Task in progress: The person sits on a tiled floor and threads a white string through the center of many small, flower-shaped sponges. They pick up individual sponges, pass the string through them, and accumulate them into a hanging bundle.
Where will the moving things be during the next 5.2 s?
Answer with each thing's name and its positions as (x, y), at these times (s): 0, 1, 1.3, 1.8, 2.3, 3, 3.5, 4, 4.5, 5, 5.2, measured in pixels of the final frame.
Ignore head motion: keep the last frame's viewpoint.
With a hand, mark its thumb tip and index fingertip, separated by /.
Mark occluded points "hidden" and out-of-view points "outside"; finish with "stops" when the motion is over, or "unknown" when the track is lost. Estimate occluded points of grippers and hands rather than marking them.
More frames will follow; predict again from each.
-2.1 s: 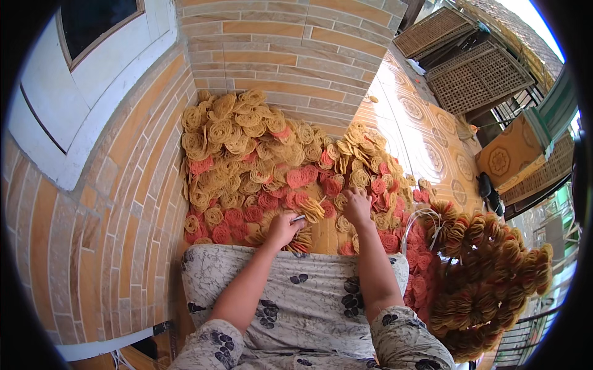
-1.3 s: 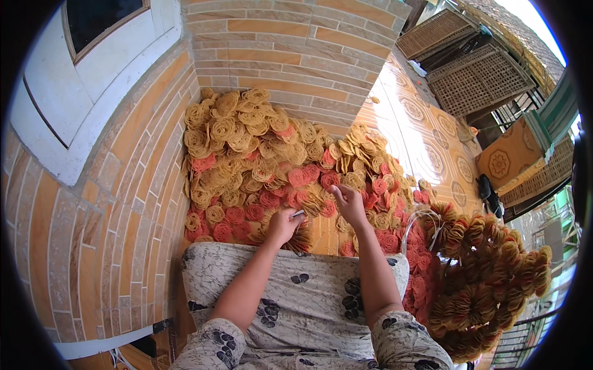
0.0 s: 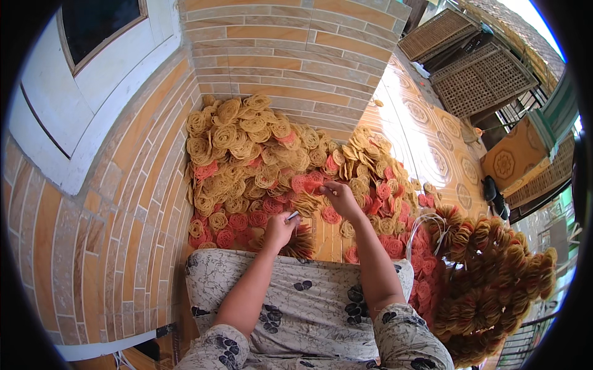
string of yellow and red flower-shaped sponges: (298, 233) (293, 231) (297, 230) (298, 234) (306, 239) (298, 220) stops
left hand: (299, 216)/(296, 219) (285, 214)/(284, 215) (292, 218)/(290, 219) (295, 218)/(292, 217) (267, 206)/(274, 210) (203, 216)/(212, 209) (214, 214)/(223, 214) (215, 213)/(226, 214) (210, 214)/(221, 213) (225, 214)/(227, 214) (231, 216)/(234, 215)
right hand: (321, 187)/(322, 187) (306, 197)/(311, 195) (325, 184)/(325, 183) (322, 195)/(320, 192) (356, 198)/(358, 197) (373, 204)/(370, 206) (380, 192)/(378, 192) (366, 206)/(365, 206) (377, 212)/(379, 212) (364, 218)/(363, 226) (361, 215)/(360, 217)

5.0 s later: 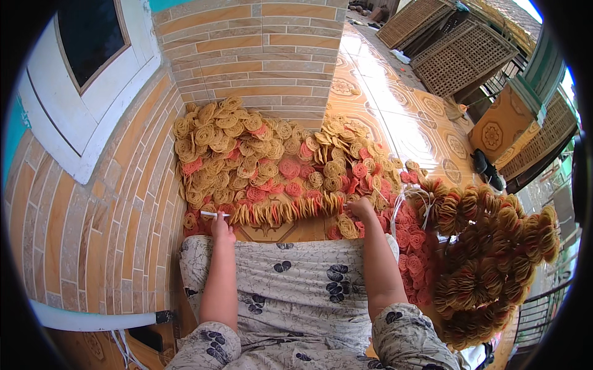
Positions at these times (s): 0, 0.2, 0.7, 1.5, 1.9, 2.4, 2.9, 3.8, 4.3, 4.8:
string of yellow and red flower-shaped sponges: (287, 211) (285, 211) (281, 205) (289, 217) (283, 217) (295, 216) (298, 210) (299, 219) (295, 221) (288, 219)
left hand: (216, 208)/(218, 209) (221, 210)/(225, 209) (215, 208)/(219, 206) (289, 202)/(290, 199) (292, 187)/(288, 196) (292, 200)/(286, 203) (277, 204)/(282, 211) (291, 205)/(287, 205) (287, 209)/(282, 208) (276, 206)/(272, 207)
right hand: (347, 200)/(347, 207) (344, 198)/(344, 200) (345, 190)/(342, 190) (294, 198)/(292, 196) (295, 198)/(293, 196) (300, 188)/(300, 196) (312, 192)/(313, 196) (296, 202)/(300, 201) (293, 204)/(292, 200) (285, 204)/(288, 205)

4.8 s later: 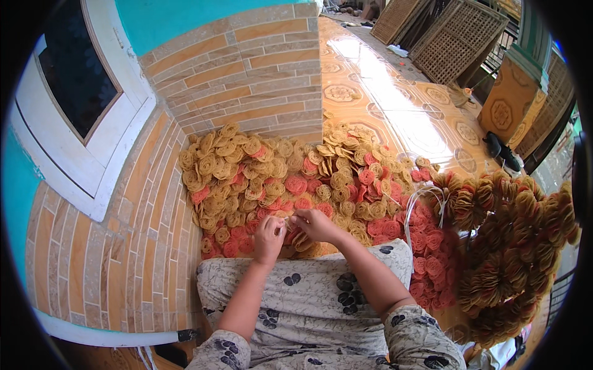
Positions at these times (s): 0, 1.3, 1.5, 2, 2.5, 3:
string of yellow and red flower-shaped sponges: (296, 236) (294, 240) (292, 235) (284, 236) (293, 236) (293, 233)
left hand: (283, 224)/(279, 226) (290, 225)/(289, 223) (285, 221)/(284, 222) (279, 220)/(273, 220) (284, 223)/(280, 224) (279, 232)/(271, 235)
right hand: (292, 221)/(296, 222) (293, 226)/(296, 222) (293, 221)/(295, 218) (288, 223)/(292, 219) (290, 219)/(290, 222) (314, 221)/(314, 224)

